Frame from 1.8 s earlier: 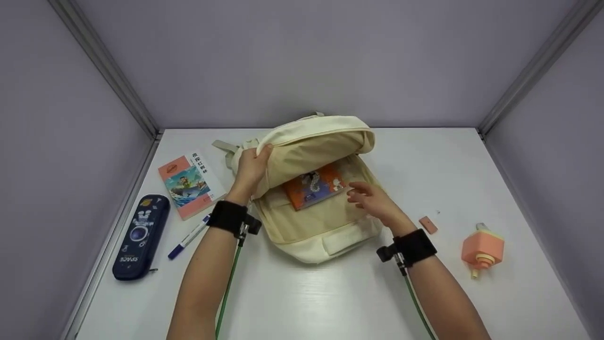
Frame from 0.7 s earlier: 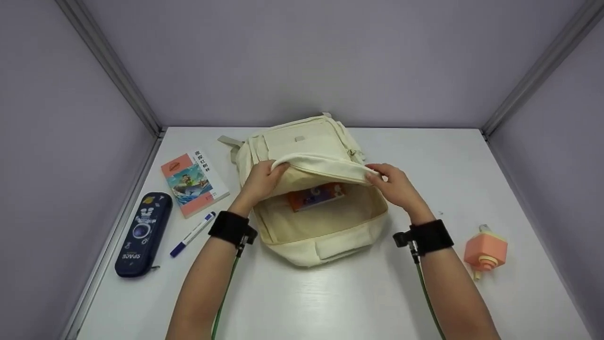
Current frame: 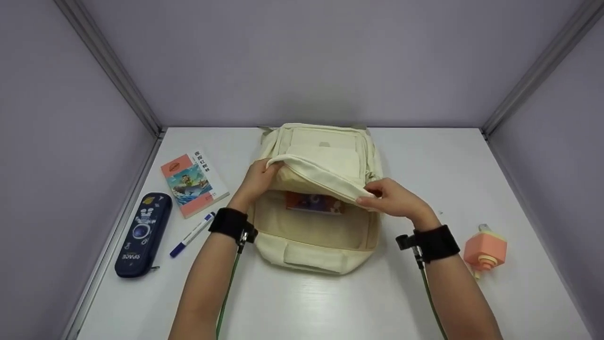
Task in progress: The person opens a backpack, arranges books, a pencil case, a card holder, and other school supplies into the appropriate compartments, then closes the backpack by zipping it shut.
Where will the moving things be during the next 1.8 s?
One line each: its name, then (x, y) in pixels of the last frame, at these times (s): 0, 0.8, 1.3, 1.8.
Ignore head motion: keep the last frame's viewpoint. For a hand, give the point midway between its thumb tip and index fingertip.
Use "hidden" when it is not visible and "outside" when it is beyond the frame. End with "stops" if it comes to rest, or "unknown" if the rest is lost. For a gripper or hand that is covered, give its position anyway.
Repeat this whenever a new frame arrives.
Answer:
left hand: (283, 165) (279, 165) (278, 154) (236, 167)
right hand: (363, 201) (362, 186) (364, 164) (371, 154)

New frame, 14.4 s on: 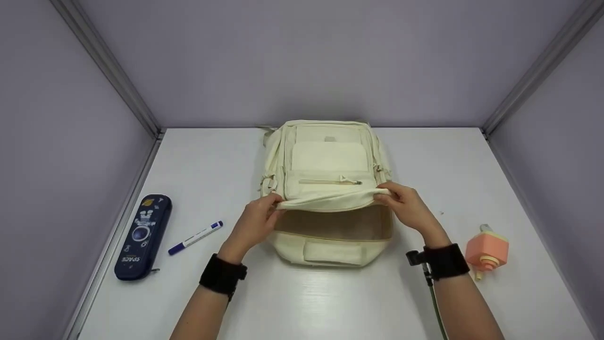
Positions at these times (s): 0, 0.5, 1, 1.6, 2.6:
left hand: (286, 206) (286, 226) (304, 226) (280, 207) (258, 180)
right hand: (373, 192) (369, 222) (348, 222) (340, 224) unknown

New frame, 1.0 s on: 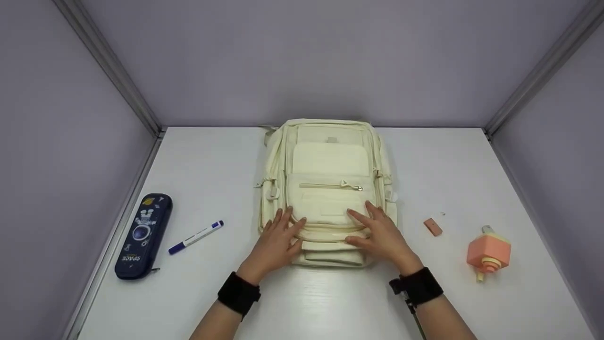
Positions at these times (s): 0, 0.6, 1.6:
left hand: (305, 226) (281, 207) (259, 180)

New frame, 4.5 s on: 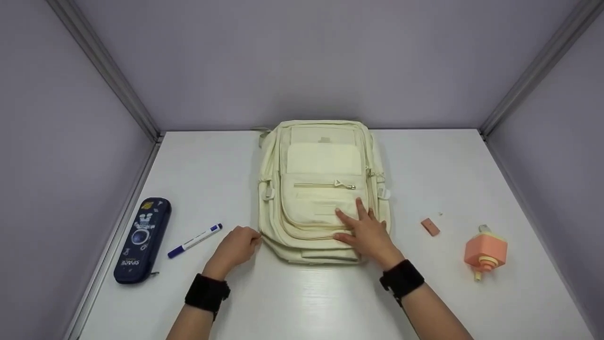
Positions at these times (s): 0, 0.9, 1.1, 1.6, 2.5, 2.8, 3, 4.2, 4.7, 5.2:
left hand: (260, 243) (276, 253) (282, 256) (287, 257) (289, 241) (290, 244) (292, 247) (282, 226) stops

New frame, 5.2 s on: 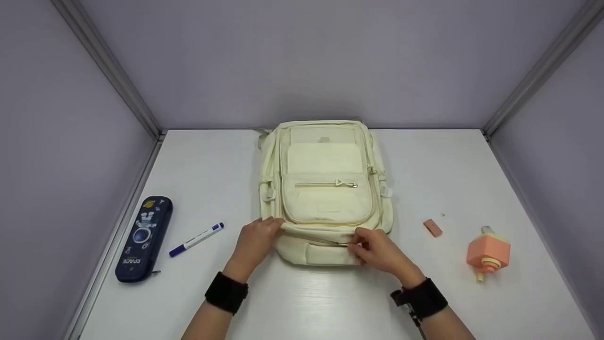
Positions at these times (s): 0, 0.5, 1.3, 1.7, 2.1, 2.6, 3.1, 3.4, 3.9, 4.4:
left hand: (284, 224) (283, 227) (327, 239) (323, 236) (324, 238) (322, 243) (321, 246) (319, 250) (319, 250) (316, 234)
right hand: (350, 246) (380, 241) (378, 242) (380, 238) (399, 230) (399, 213) (397, 197) (394, 192) (394, 189) (394, 182)

